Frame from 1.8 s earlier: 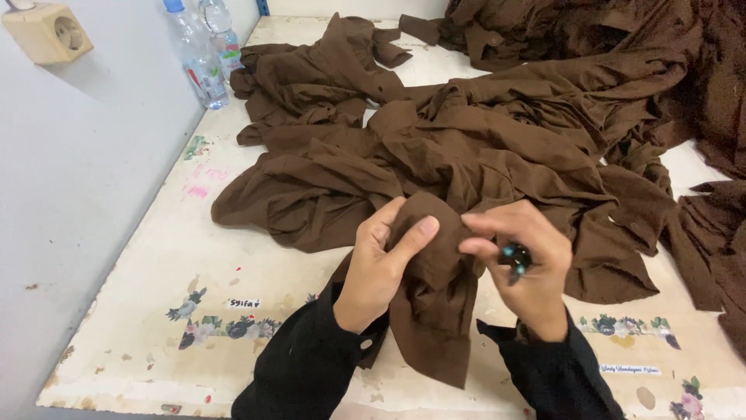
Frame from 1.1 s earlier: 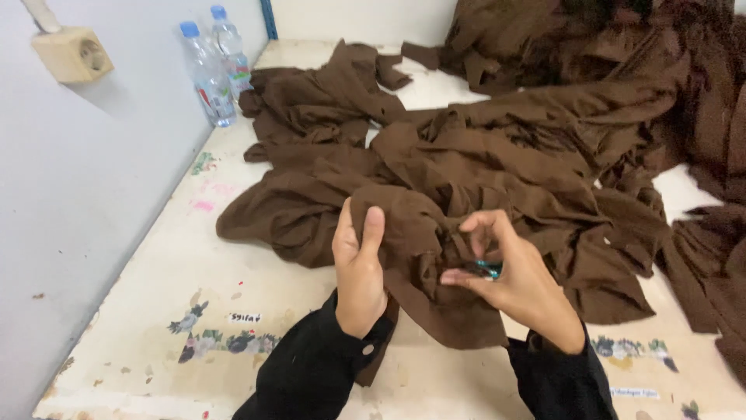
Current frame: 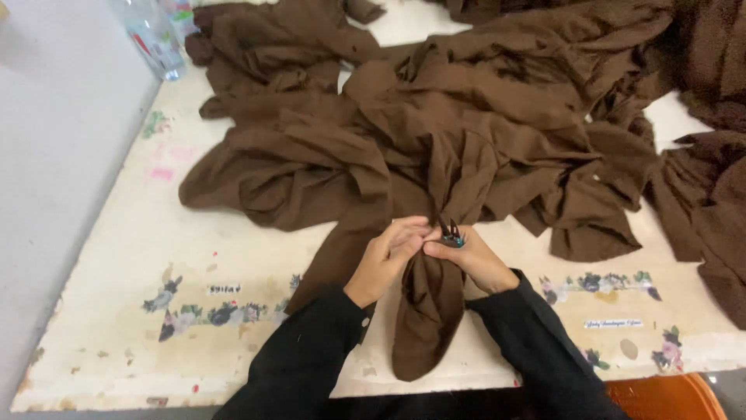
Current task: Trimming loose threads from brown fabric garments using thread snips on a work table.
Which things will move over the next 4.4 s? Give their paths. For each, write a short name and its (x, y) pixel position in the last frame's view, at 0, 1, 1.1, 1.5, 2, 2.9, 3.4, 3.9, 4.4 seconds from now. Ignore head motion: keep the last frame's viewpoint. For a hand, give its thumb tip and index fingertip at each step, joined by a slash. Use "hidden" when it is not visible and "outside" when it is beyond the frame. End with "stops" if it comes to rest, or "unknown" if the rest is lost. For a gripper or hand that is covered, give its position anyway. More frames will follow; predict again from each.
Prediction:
teal and black thread snips: (452, 237) (483, 220) (474, 226) (479, 226) (473, 215) (453, 259) (460, 252) (477, 243) (442, 266)
brown long-sleeved garment: (420, 157) (405, 151) (403, 148) (401, 148) (403, 149) (401, 147) (408, 147) (402, 145) (400, 147)
left hand: (419, 235)/(423, 216) (428, 262)/(413, 254) (413, 242)/(402, 253) (393, 231)/(389, 234) (402, 251)/(414, 224) (416, 258)/(402, 236) (425, 254)/(421, 258) (421, 264)/(428, 271) (422, 273)/(425, 283)
right hand: (416, 238)/(428, 234) (454, 217)/(445, 219) (441, 229)/(438, 218) (452, 221)/(451, 220) (448, 209)/(451, 207) (422, 240)/(420, 248) (427, 245)/(429, 255) (479, 249)/(455, 249) (430, 272)/(425, 258)

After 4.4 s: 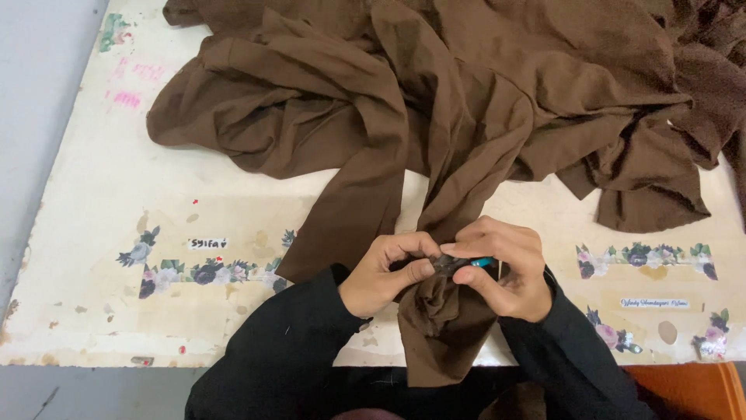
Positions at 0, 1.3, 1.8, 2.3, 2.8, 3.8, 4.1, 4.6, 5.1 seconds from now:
teal and black thread snips: (466, 264) (482, 249) (487, 276) (454, 264) (455, 256) (452, 281) (492, 249) (584, 203) (599, 201)
brown long-sleeved garment: (422, 89) (433, 94) (425, 90) (417, 88) (417, 89) (427, 90) (435, 92) (442, 98) (458, 104)
left hand: (438, 261)/(440, 272) (437, 249)/(429, 248) (432, 250)/(426, 268) (416, 261)/(407, 286) (412, 253)/(407, 285) (349, 196)/(367, 208) (359, 190)/(373, 201) (382, 199)/(390, 203) (480, 369)/(441, 329)
right hand: (449, 272)/(444, 248) (436, 248)/(435, 245) (448, 263)/(450, 266) (437, 276)/(447, 244) (438, 260)/(441, 245) (418, 329)/(406, 244) (440, 241)/(441, 242) (535, 178)/(520, 188) (565, 180)/(558, 153)

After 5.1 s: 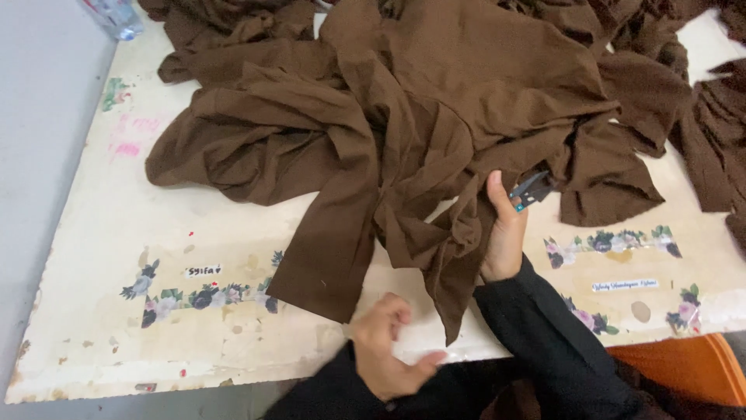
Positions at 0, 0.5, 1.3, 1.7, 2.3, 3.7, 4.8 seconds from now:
teal and black thread snips: (530, 190) (539, 200) (510, 191) (443, 235) (437, 230) (477, 200) (424, 266)
brown long-sleeved garment: (402, 123) (409, 123) (415, 121) (408, 112) (396, 114) (380, 125) (389, 128)
left hand: (440, 346)/(409, 318) (389, 279)/(384, 272) (383, 244)/(382, 220) (377, 227)/(375, 206) (389, 241)/(390, 228) (336, 230)/(321, 222) (373, 243)/(382, 248)
right hand: (497, 175)/(494, 155) (506, 179)/(509, 161) (480, 183)/(501, 163) (424, 235)/(430, 215) (420, 227)/(424, 215) (456, 192)/(459, 200) (394, 240)/(390, 236)

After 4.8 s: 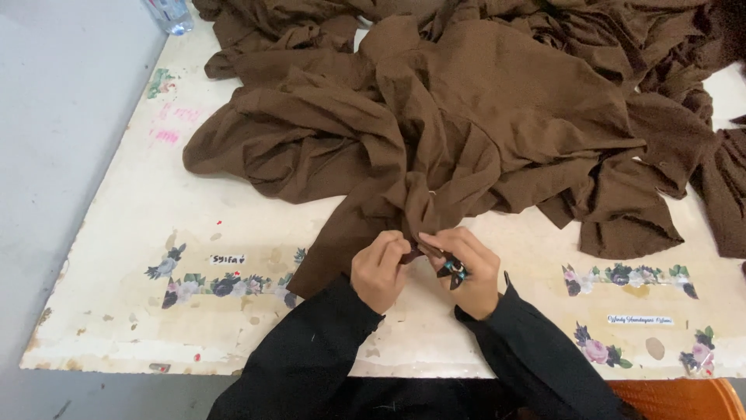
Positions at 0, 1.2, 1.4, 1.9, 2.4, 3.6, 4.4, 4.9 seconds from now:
teal and black thread snips: (452, 268) (465, 256) (464, 257) (455, 262) (529, 233) (478, 203) (513, 217) (505, 227)
left hand: (402, 243)/(410, 248) (426, 249)/(428, 243) (425, 247)/(423, 244) (424, 249)/(412, 251) (411, 270)/(405, 230) (366, 191)/(363, 204) (428, 232)/(429, 223) (418, 229)/(437, 208)
right hand: (425, 240)/(422, 236) (431, 254)/(428, 248) (428, 251)/(427, 251) (427, 249)/(432, 253) (513, 211)/(514, 209) (448, 202)/(440, 201) (467, 204)/(473, 205) (458, 212)/(469, 207)

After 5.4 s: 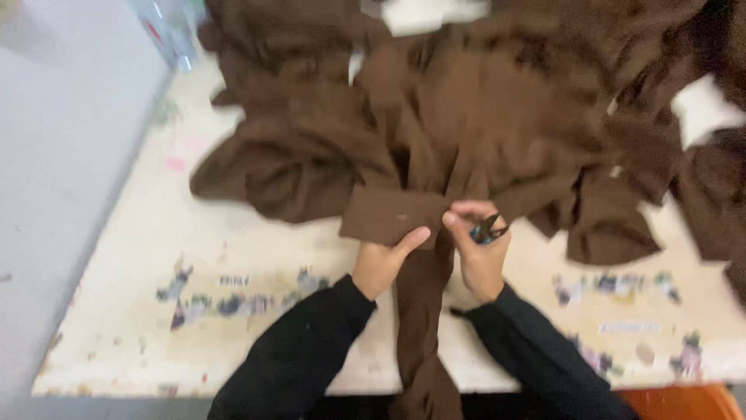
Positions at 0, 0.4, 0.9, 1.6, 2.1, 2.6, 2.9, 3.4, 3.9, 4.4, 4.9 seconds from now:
teal and black thread snips: (486, 230) (599, 229) (530, 247) (527, 205) (493, 208) (551, 207) (543, 227) (562, 237) (533, 211) (551, 209) (516, 205)
brown long-sleeved garment: (425, 157) (453, 158) (446, 150) (434, 152) (436, 154) (439, 154) (444, 150) (446, 149) (445, 151) stops
left hand: (427, 227)/(416, 200) (448, 214)/(438, 200) (453, 231)/(446, 222) (424, 208)/(414, 211) (431, 213)/(426, 206) (424, 209)/(416, 206) (435, 214)/(426, 213) (440, 211)/(434, 203) (433, 207)/(422, 211) (412, 198)/(374, 154) (372, 177)/(344, 147)
right hand: (449, 210)/(459, 205) (553, 170)/(558, 189) (494, 186)/(487, 197) (499, 211)/(513, 183) (479, 205)/(490, 191) (533, 216)/(538, 181) (510, 192)/(502, 203) (518, 203)/(514, 214) (491, 193)/(492, 178) (503, 166)/(515, 138) (457, 182)/(473, 184)

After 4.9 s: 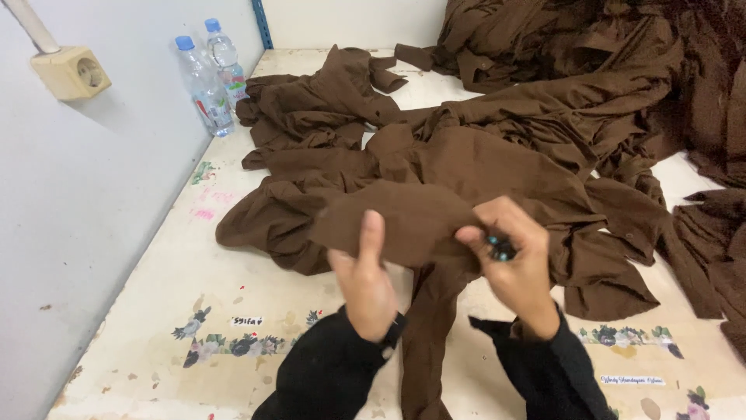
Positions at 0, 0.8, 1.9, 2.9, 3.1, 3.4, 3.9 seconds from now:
teal and black thread snips: (499, 246) (489, 244) (515, 261) (485, 247) (487, 248) (489, 249) (511, 245)
left hand: (381, 222)/(359, 198) (426, 239)/(435, 216) (463, 260)/(469, 238) (448, 253)/(451, 237) (448, 254)/(452, 239) (449, 254)/(451, 239) (449, 243)/(448, 205)
right hand: (450, 227)/(463, 229) (470, 249)/(484, 221) (475, 238)/(473, 232) (470, 244)/(480, 234) (471, 246)/(480, 235) (474, 242)/(481, 236) (475, 227)/(472, 218)

